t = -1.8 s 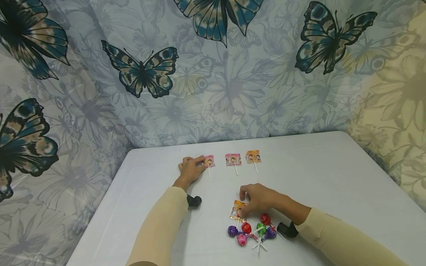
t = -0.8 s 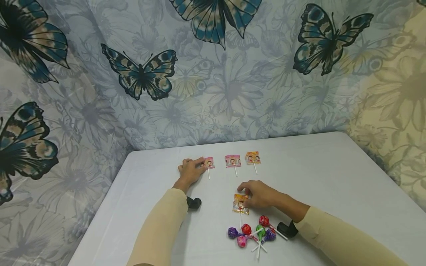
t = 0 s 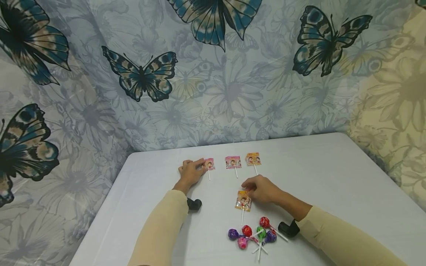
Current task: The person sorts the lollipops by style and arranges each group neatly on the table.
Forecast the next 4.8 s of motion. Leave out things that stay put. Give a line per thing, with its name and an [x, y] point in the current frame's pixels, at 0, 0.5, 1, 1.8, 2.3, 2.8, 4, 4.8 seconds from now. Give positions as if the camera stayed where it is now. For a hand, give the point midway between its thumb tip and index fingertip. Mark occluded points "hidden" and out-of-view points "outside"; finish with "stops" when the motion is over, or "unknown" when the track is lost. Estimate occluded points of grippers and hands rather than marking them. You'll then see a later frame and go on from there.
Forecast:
flat lollipop in orange wrapper: [244, 202] [244, 202] [247, 201] [259, 184] [267, 171] [271, 163] [273, 158] [273, 158]
right hand: [252, 192] [252, 194] [255, 192] [264, 174] [272, 162] [278, 154] [281, 151] [281, 150]

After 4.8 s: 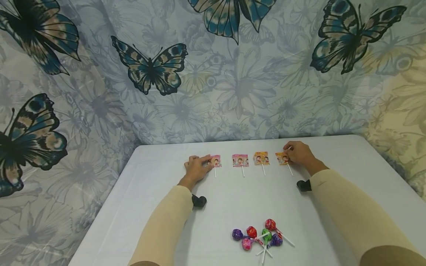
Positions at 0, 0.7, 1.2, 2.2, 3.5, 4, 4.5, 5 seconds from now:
left hand: [218, 161] [217, 160] [218, 161] [217, 159] [220, 174] [227, 194] [234, 213] [238, 222]
right hand: [292, 151] [292, 151] [294, 153] [294, 152] [290, 166] [285, 185] [278, 201] [275, 212]

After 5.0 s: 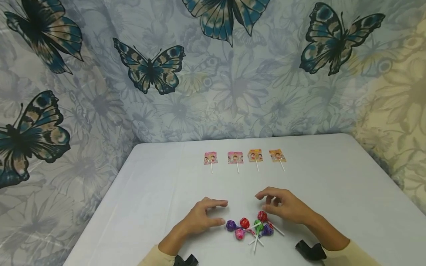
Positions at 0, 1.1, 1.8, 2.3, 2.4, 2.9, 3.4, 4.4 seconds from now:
purple round lollipop: [232, 225] [231, 221] [230, 216] [229, 213] [228, 213] [225, 212] [228, 212] [218, 197]
pink round lollipop: [240, 234] [240, 234] [240, 234] [225, 236] [224, 234] [220, 225] stops
left hand: [232, 213] [238, 223] [238, 217] [234, 210] [235, 211] [234, 210] [235, 212] [226, 196]
right hand: [266, 204] [266, 216] stops

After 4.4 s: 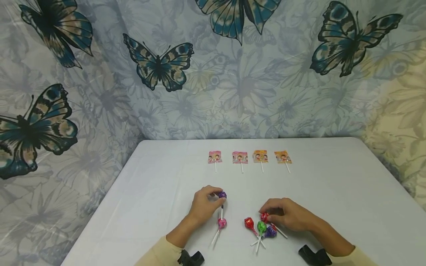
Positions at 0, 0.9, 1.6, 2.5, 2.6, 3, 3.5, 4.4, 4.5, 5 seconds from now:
purple round lollipop: [222, 197] [212, 176] stops
red round lollipop: [265, 218] [265, 218] [265, 218] [265, 216] [266, 216] [266, 215] [268, 208] [246, 183] [242, 180] [230, 176]
left hand: [230, 196] [218, 175] stops
right hand: [269, 218] [269, 218] [269, 218] [268, 216] [269, 217] [270, 216] [272, 207] [250, 183] [247, 180] [235, 175]

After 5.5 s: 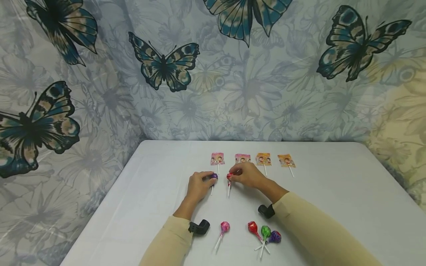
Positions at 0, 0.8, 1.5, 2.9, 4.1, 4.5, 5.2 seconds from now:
right hand: [235, 177] [231, 179] [231, 178] [238, 177] [238, 211] [230, 218] [229, 229]

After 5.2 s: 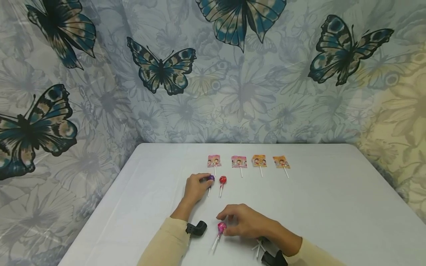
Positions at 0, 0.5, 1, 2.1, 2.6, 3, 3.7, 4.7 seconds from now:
pink round lollipop: [222, 228] [222, 228] [223, 225] [232, 202] [240, 189] [243, 181] [241, 177] [238, 181]
right hand: [226, 229] [226, 231] [227, 227] [235, 203] [243, 190] [246, 182] [245, 176] [243, 180]

